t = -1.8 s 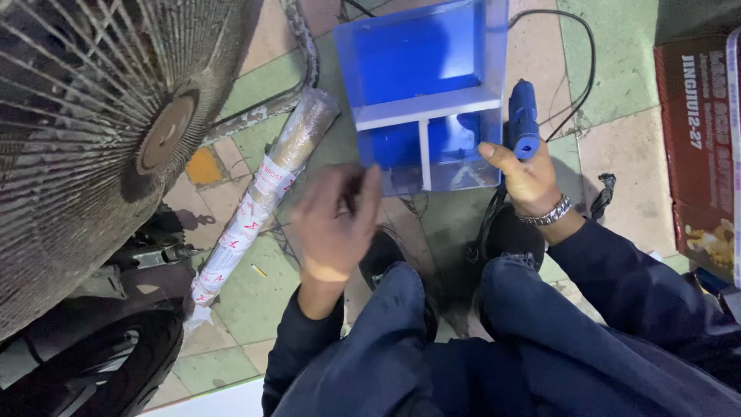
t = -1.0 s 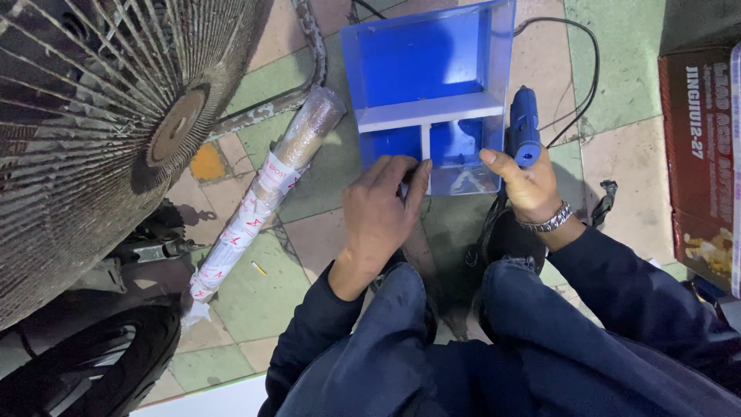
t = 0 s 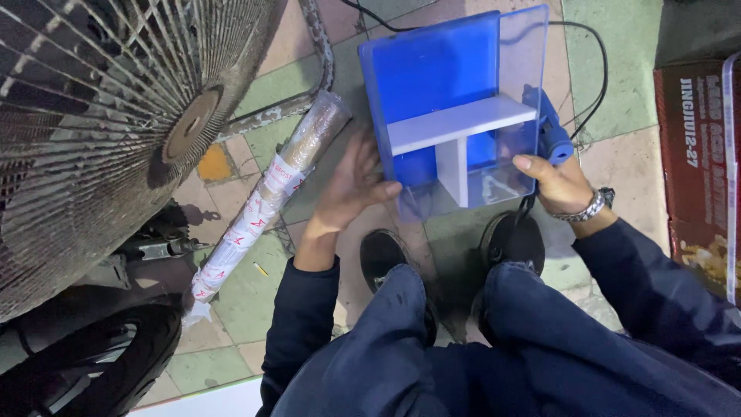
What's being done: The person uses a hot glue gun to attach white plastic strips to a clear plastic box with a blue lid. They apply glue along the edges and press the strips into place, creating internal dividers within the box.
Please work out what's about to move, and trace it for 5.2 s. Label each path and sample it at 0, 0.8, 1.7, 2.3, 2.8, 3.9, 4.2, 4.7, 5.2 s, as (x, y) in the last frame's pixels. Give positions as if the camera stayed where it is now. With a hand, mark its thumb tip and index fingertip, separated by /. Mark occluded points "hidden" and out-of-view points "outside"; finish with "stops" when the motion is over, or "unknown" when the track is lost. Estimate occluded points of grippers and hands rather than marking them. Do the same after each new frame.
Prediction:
clear plastic box with blue lid and white dividers: (454, 114) (421, 82) (413, 67) (412, 73) (415, 71) (409, 76) (406, 75) (405, 74) (399, 70)
blue hot glue gun: (549, 127) (595, 166) (459, 176) (456, 174) (462, 172) (469, 179) (471, 180) stops
left hand: (410, 193)/(373, 122) (428, 179)/(357, 118) (437, 187)/(345, 125) (436, 189)/(353, 129) (441, 190)/(358, 128) (436, 191)/(344, 132) (432, 191)/(344, 131) (434, 188)/(347, 129) (432, 184)/(343, 128)
right hand: (521, 160)/(522, 102) (574, 197)/(588, 177) (475, 184)/(484, 163) (479, 183)/(487, 176) (487, 170)/(496, 172) (497, 185)/(506, 181) (501, 184)/(511, 180) (501, 186)/(512, 185) (505, 184)/(516, 185)

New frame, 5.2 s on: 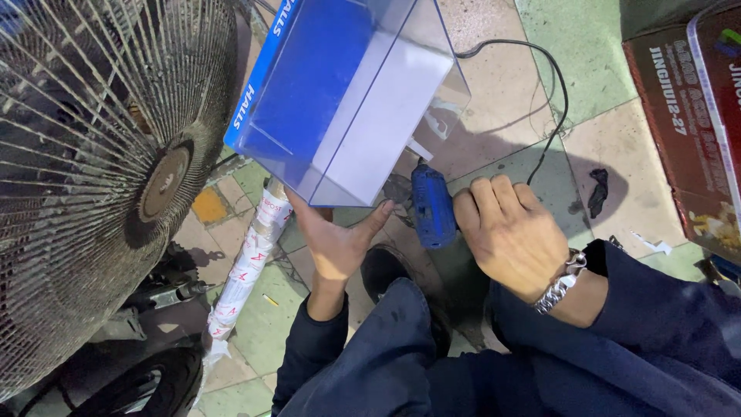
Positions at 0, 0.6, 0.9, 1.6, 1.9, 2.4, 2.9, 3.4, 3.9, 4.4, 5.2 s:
clear plastic box with blue lid and white dividers: (346, 101) (341, 100) (340, 102) (338, 104) (335, 107) (336, 107) (340, 111) (339, 110) (337, 105) (388, 106) (407, 130)
blue hot glue gun: (433, 206) (433, 211) (436, 213) (429, 211) (430, 213) (423, 211) (403, 197) (407, 196) (442, 219) (513, 149) (534, 129)
left hand: (394, 209)/(299, 164) (390, 209)/(291, 166) (390, 210)/(293, 166) (392, 208)/(293, 166) (387, 211)/(295, 169) (390, 212)/(302, 171) (387, 216)/(315, 179) (385, 219)/(321, 176) (382, 217)/(313, 176) (364, 179)/(357, 151) (382, 184)/(365, 165)
right hand: (462, 207)/(475, 205) (465, 209)/(478, 210) (468, 212)/(482, 216) (461, 212)/(459, 196) (462, 216)/(462, 198) (452, 211)/(455, 197) (428, 188)/(433, 176) (432, 197)/(436, 179) (477, 226)/(476, 207) (530, 164)/(538, 133) (531, 159)/(563, 117)

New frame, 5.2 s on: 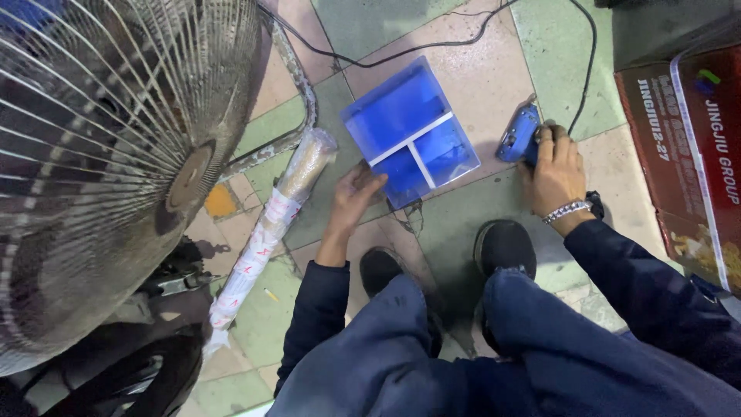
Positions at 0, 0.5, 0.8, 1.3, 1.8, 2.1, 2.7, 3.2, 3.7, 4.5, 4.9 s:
clear plastic box with blue lid and white dividers: (411, 134) (393, 109) stops
blue hot glue gun: (521, 136) (257, 90) stops
long translucent glue stick: hidden hidden hidden hidden hidden hidden outside outside outside outside (294, 93)
left hand: (388, 177)/(372, 164) (363, 283)/(364, 251) (390, 393)/(407, 365) outside outside outside unknown
right hand: (519, 166)/(545, 127) (532, 280)/(544, 259) outside outside outside outside outside outside outside outside (300, 139)/(322, 169)

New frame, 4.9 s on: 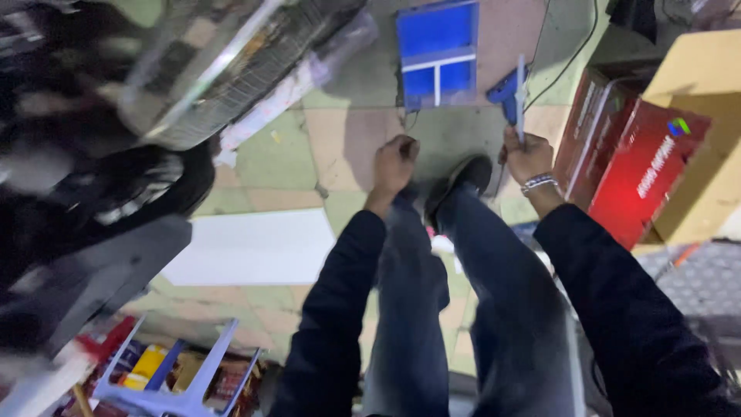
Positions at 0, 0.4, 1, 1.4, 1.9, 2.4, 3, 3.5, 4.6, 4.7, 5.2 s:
clear plastic box with blue lid and white dividers: (438, 56) (434, 64) (430, 90) (431, 90) (431, 90) (431, 90) (431, 90) (431, 90) (463, 85) (475, 83) (477, 77)
blue hot glue gun: (507, 91) (507, 91) (507, 91) (507, 91) (499, 98) (534, 81) (521, 79) (515, 86) (540, 99) (543, 96) (572, 71)
long translucent glue stick: (521, 100) (474, 99) (480, 106) (419, 122) (382, 58) (463, 50) (459, 75) (450, 157) (589, 182) (590, 183) (616, 145)
left hand: (417, 143)/(414, 143) (435, 107)/(421, 116) (435, 120)/(425, 130) (435, 114)/(425, 128) (394, 64)/(394, 65) (456, 36)/(460, 48) (452, 72)/(456, 76) (476, 121)/(480, 116) (434, 60)/(433, 60) (440, 65)/(433, 71) (419, 119)/(423, 55)
right hand: (505, 130)/(501, 156) (464, 115)/(471, 101) (459, 128)/(469, 121) (428, 157)/(429, 157) (490, 139)/(514, 117) (512, 126)/(523, 117) (503, 127)/(514, 114) (499, 137)/(510, 120) (507, 133)/(516, 132) (501, 137)/(517, 131) (530, 143)/(555, 101)

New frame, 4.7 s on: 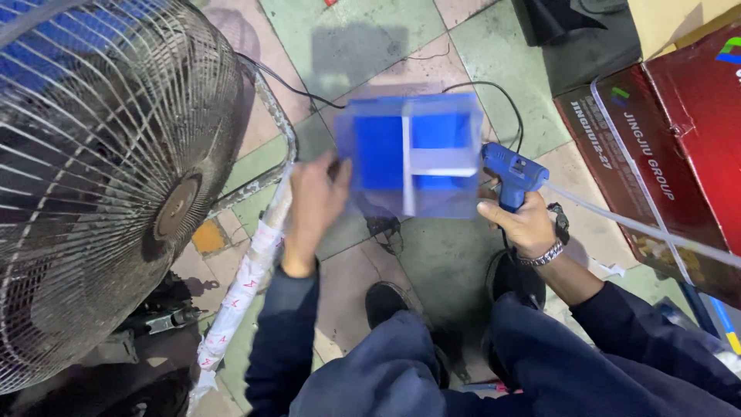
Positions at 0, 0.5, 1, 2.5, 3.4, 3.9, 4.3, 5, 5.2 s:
clear plastic box with blue lid and white dividers: (409, 155) (405, 161) (377, 149) (431, 177) (421, 174) (416, 174) (417, 175) stops
blue hot glue gun: (514, 173) (553, 151) (473, 220) (452, 224) (441, 223) (447, 227) (442, 231) (451, 229) (454, 239)
long translucent glue stick: (643, 228) (671, 186) (640, 233) (648, 211) (636, 214) (639, 220) (639, 229) (640, 231) (645, 268)
left hand: (352, 162)/(348, 169) (357, 262)/(318, 177) (383, 246)/(303, 206) (412, 260)/(327, 216) (405, 257)/(318, 211) (404, 259)/(319, 209) (401, 260)/(318, 208) (406, 260)/(325, 210) (406, 256)/(327, 213)
right hand: (478, 205)/(494, 186) (527, 221)/(530, 147) (481, 225)/(468, 224) (479, 224)/(485, 237) (477, 226)/(485, 240) (482, 231)/(493, 253) (481, 235)/(492, 263) (490, 238)/(497, 263) (492, 244)/(505, 255)

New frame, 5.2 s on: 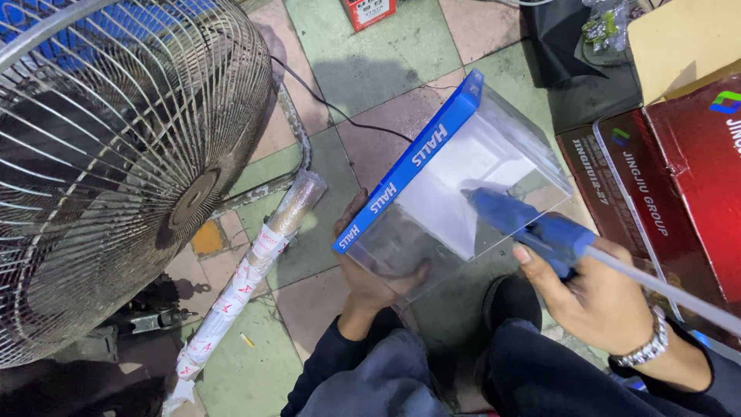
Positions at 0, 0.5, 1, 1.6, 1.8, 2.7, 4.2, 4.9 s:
clear plastic box with blue lid and white dividers: (449, 188) (442, 180) (455, 187) (430, 178) (422, 177) (435, 195) (443, 200) (447, 200)
blue hot glue gun: (533, 226) (614, 230) (604, 244) (548, 218) (551, 209) (540, 232) (526, 234) (530, 235)
long translucent glue stick: (668, 290) (714, 259) (710, 284) (589, 352) (583, 344) (674, 254) (665, 270) (665, 268)
left hand: (428, 260)/(359, 208) (426, 252)/(365, 203) (433, 259)/(371, 204) (422, 252)/(364, 215) (414, 256)/(352, 212) (420, 266)/(358, 213) stops
right hand: (520, 255)/(529, 268) (610, 260)/(637, 277) (590, 276)/(605, 274) (551, 257)/(575, 228) (570, 248)/(582, 214) (540, 257)/(520, 251) (518, 264)/(536, 283) (519, 261)/(529, 284)

